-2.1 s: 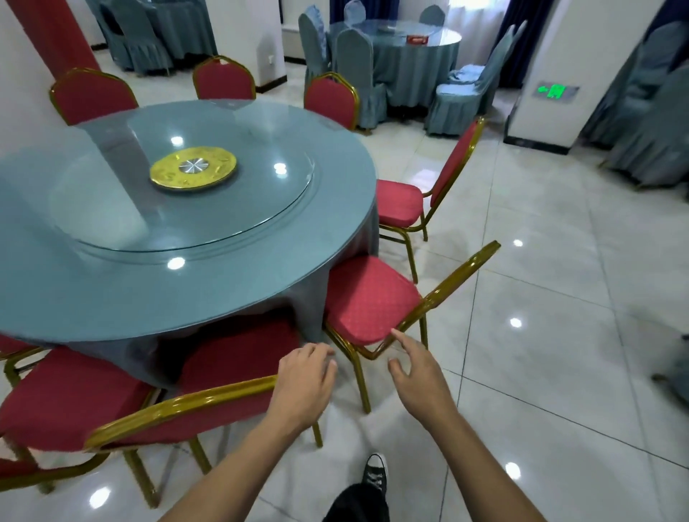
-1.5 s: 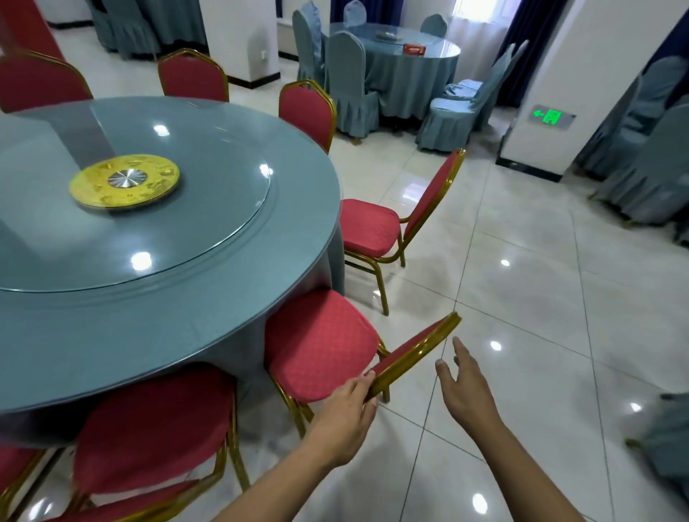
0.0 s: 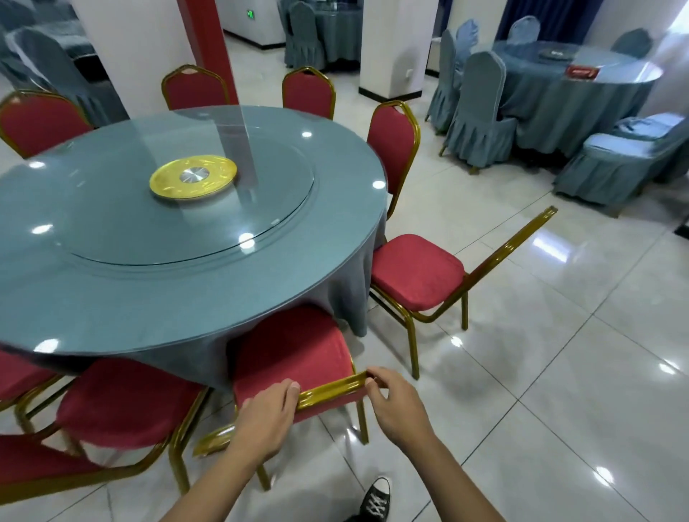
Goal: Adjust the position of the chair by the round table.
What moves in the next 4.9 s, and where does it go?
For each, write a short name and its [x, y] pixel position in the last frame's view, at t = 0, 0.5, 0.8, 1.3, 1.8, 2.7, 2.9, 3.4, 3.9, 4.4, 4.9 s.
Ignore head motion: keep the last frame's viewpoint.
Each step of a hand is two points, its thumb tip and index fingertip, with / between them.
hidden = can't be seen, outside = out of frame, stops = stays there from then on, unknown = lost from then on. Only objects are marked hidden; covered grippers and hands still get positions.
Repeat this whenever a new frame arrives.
red chair with gold frame: [293, 371] [308, 370] stops
red chair with gold frame: [439, 276] [439, 276] [439, 276] [442, 262] [436, 272] [410, 280] [396, 274] [378, 270] [380, 266] [351, 273] [351, 273]
left hand: [296, 382]/[295, 402] [442, 290]/[444, 298] [488, 264]/[490, 270] [540, 224]/[529, 221] [539, 224]/[518, 229] [520, 216]/[488, 227] [494, 208]/[464, 218] [461, 204]/[432, 216] [481, 218]/[462, 216] [515, 238]/[498, 239] [507, 366]/[481, 367]
right hand: [369, 377]/[366, 364] [487, 290]/[482, 277] [533, 272]/[527, 260] [570, 213]/[567, 200] [555, 206]/[543, 202] [520, 195]/[498, 193] [497, 186]/[475, 185] [467, 184]/[447, 184] [471, 188]/[460, 190] [493, 223]/[480, 221] [469, 337]/[449, 340]

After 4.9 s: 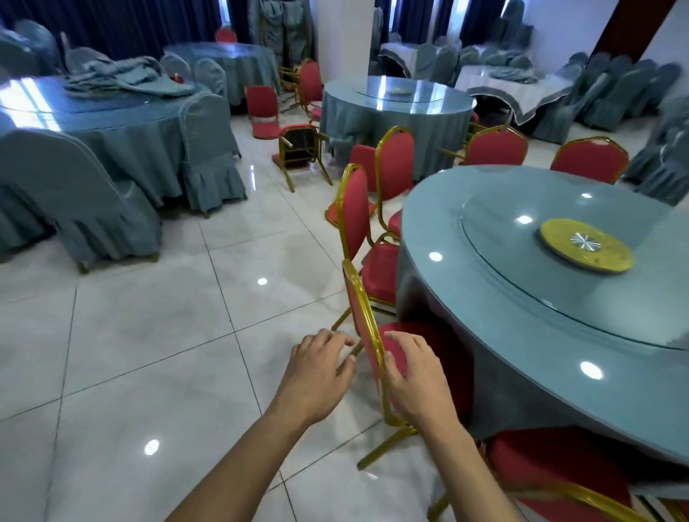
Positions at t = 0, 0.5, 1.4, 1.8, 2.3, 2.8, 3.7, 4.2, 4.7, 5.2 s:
red chair with gold frame: [361, 172] [361, 172] [361, 172] [361, 172] [361, 172] [361, 172] [358, 210] [356, 191] [360, 145] [369, 127]
left hand: [350, 347]/[353, 334] [264, 246]/[268, 240] [262, 143]/[265, 143] [284, 127]/[287, 128] [311, 110]/[313, 111] [327, 129]/[329, 131] [331, 209]/[329, 210] [328, 186]/[326, 186] [333, 125]/[335, 127] [358, 101]/[360, 104]
right hand: [382, 349]/[379, 330] [293, 244]/[292, 234] [279, 150]/[279, 145] [301, 136]/[303, 133] [325, 122]/[327, 120] [345, 139]/[347, 139] [359, 219]/[364, 226] [361, 196]/[363, 202] [368, 140]/[369, 145] [378, 110]/[375, 113]

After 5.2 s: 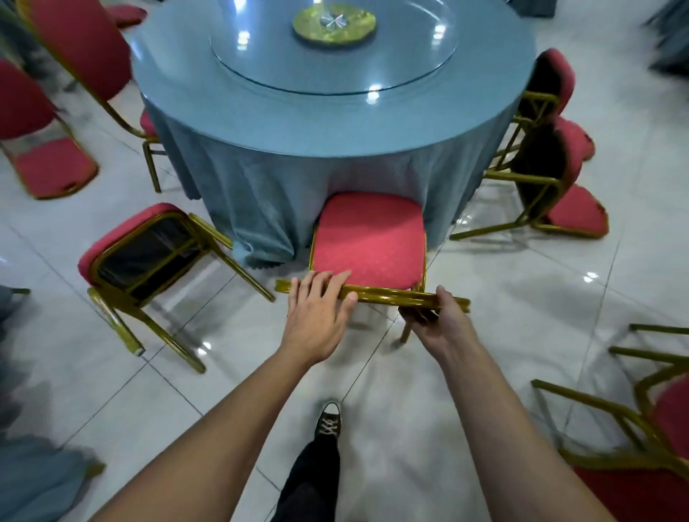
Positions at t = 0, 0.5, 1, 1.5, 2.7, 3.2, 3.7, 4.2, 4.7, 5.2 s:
red chair with gold frame: [369, 264] [374, 233] [346, 250] stops
left hand: [349, 286]/[346, 268] [362, 217]/[354, 194] [325, 259]/[318, 237] [89, 302]/[87, 276] outside outside outside outside outside [105, 200]/[115, 205]
right hand: [434, 282]/[421, 288] [436, 217]/[424, 231] [377, 253]/[372, 248] [160, 279]/[154, 263] outside outside outside [1, 71]/[14, 71] outside [75, 238]/[80, 241]

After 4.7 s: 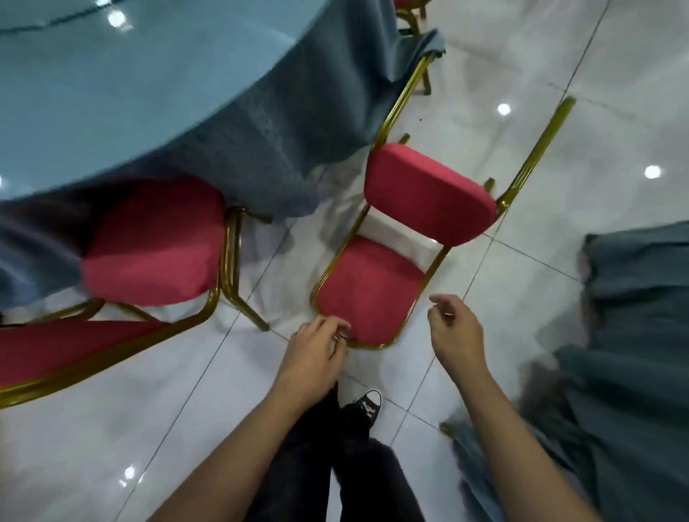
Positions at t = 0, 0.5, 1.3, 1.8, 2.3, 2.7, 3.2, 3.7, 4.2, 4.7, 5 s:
red chair with gold frame: [398, 242] [398, 242] [392, 274] [457, 285] [515, 290] [510, 237] [525, 169] [449, 126] [417, 98] [404, 114] [404, 114]
left hand: [342, 341]/[349, 329] [337, 318]/[339, 307] [329, 310]/[318, 292] [369, 352]/[364, 326] [485, 372]/[449, 334] [501, 305]/[463, 285] [561, 229]/[504, 231] [496, 153]/[436, 145] [438, 101]/[390, 111] [389, 184]/[368, 161] [184, 323]/[158, 295]
right hand: [432, 309]/[427, 301] [399, 338]/[400, 333] [406, 337]/[408, 345] [501, 384]/[497, 402] outside/[668, 398] outside outside [607, 38]/[598, 33] outside/[556, 14] [448, 72]/[428, 52] [251, 190]/[218, 167]

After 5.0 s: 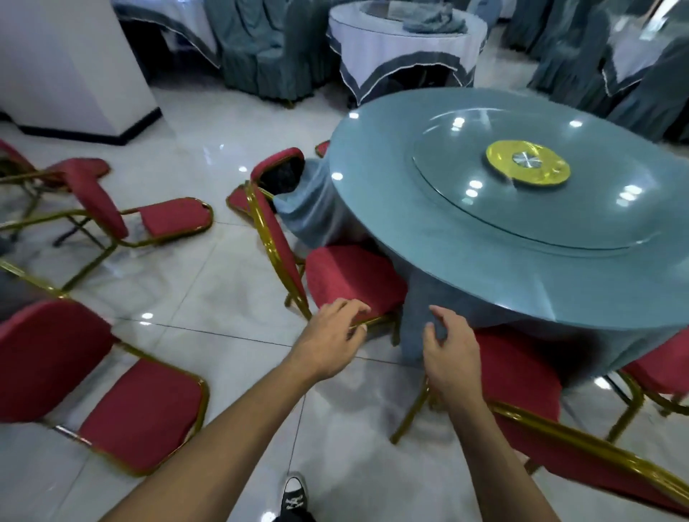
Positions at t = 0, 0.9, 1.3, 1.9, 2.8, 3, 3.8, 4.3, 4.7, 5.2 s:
red chair with gold frame: [271, 181] [271, 181] [271, 181] [271, 181] [271, 181] [271, 181] [271, 181] [271, 181] [271, 181] [266, 201]
left hand: [363, 323]/[368, 308] [150, 191]/[158, 188] [129, 142]/[136, 140] [113, 83]/[118, 83] [141, 44]/[147, 45] [159, 40]/[165, 42] [236, 30]/[241, 32] [238, 48]/[240, 51] [230, 88]/[233, 91] [258, 171]/[265, 173]
right hand: [430, 326]/[431, 308] [197, 183]/[197, 175] [171, 137]/[170, 131] [154, 90]/[155, 87] [172, 54]/[174, 53] [188, 56]/[191, 54] [251, 44]/[256, 43] [229, 70]/[233, 71] [212, 106]/[217, 107] [231, 189]/[230, 195]

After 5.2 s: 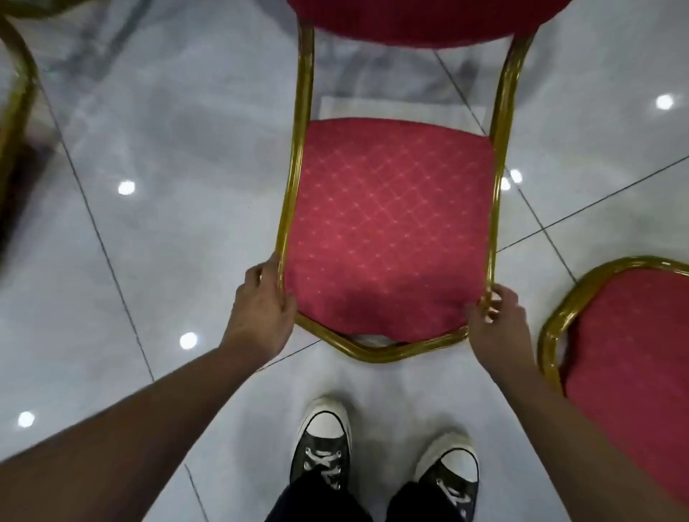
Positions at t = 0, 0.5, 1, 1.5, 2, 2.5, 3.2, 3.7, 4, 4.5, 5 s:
red chair with gold frame: [398, 151] [401, 159] hidden hidden hidden hidden outside stops
left hand: [296, 283]/[278, 252] [287, 284]/[261, 285] unknown
right hand: [468, 300]/[484, 287] [497, 302]/[510, 315] unknown

